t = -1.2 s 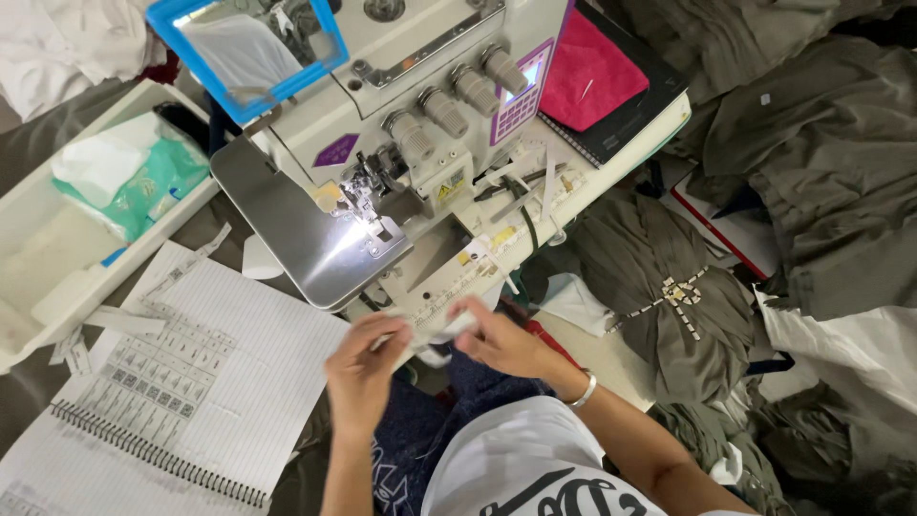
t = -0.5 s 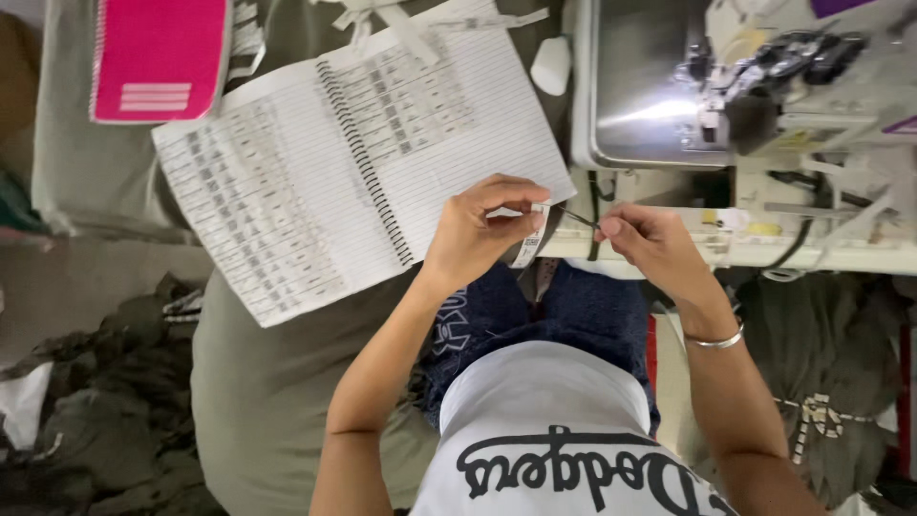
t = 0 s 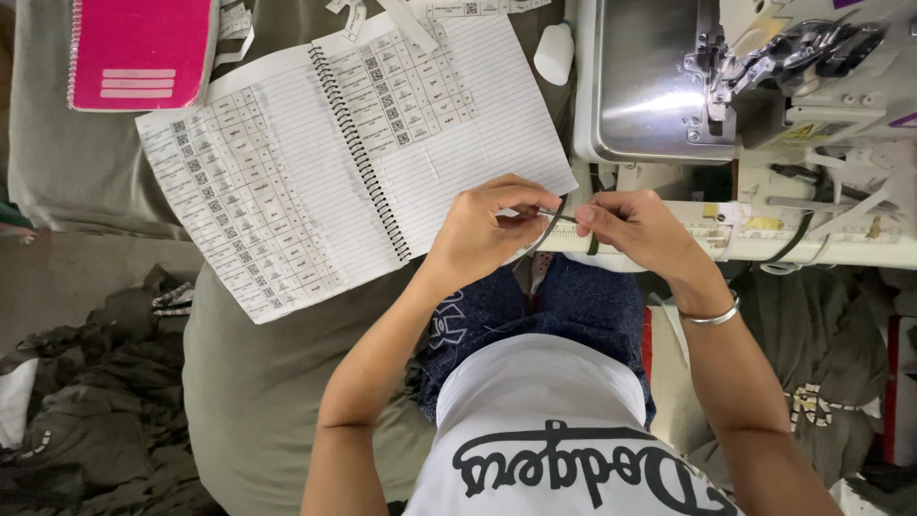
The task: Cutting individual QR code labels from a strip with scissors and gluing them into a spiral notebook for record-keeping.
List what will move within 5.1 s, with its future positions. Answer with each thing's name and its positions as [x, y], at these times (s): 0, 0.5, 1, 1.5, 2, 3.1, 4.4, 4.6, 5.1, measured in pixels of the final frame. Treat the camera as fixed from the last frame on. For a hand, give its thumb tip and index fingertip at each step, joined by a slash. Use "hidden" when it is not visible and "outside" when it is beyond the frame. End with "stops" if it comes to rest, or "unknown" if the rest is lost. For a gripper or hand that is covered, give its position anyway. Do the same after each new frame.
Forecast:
white QR code label: [534, 241] [540, 237] [511, 245] [507, 252] [514, 200] [781, 303] [553, 209] [462, 207] [400, 146]
small dark scissors: [565, 218] [564, 218] [500, 20] [482, 6] [562, 13] stops
left hand: [548, 227]/[558, 208] [549, 225]/[560, 206] [514, 236]/[511, 205] [510, 233]/[506, 200] [436, 177]/[430, 162] [693, 249]/[702, 243] [538, 222]/[545, 218] [433, 218]/[439, 211] [346, 190]/[350, 170]
right hand: [580, 215]/[582, 243] [579, 213]/[581, 244] [533, 69]/[526, 25] [510, 14]/outside [505, 201]/[512, 191] [772, 296]/[765, 302] [559, 222]/[561, 212] [477, 204]/[480, 198] [397, 154]/[400, 150]

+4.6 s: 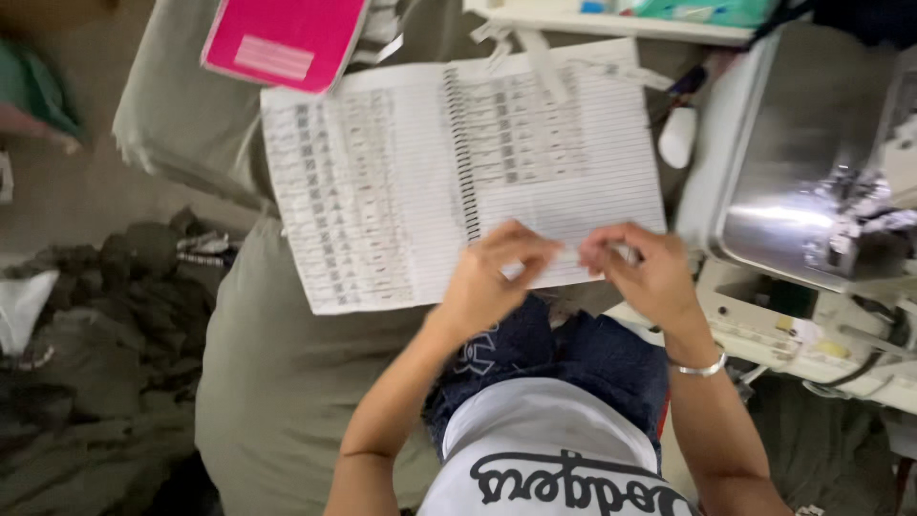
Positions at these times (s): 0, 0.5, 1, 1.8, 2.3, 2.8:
white QR code label: [570, 255] [515, 178] [500, 176] [495, 183] [521, 184] [531, 190]
left hand: [544, 259]/[556, 255] [453, 205]/[466, 189] [456, 207]/[467, 183] [446, 210]/[466, 188] [452, 214]/[470, 193] [460, 221]/[475, 197]
right hand: [581, 254]/[585, 250] [510, 185]/[513, 182] [492, 185]/[495, 182] [486, 190]/[491, 188] [563, 194]/[567, 175] [583, 193]/[591, 189]

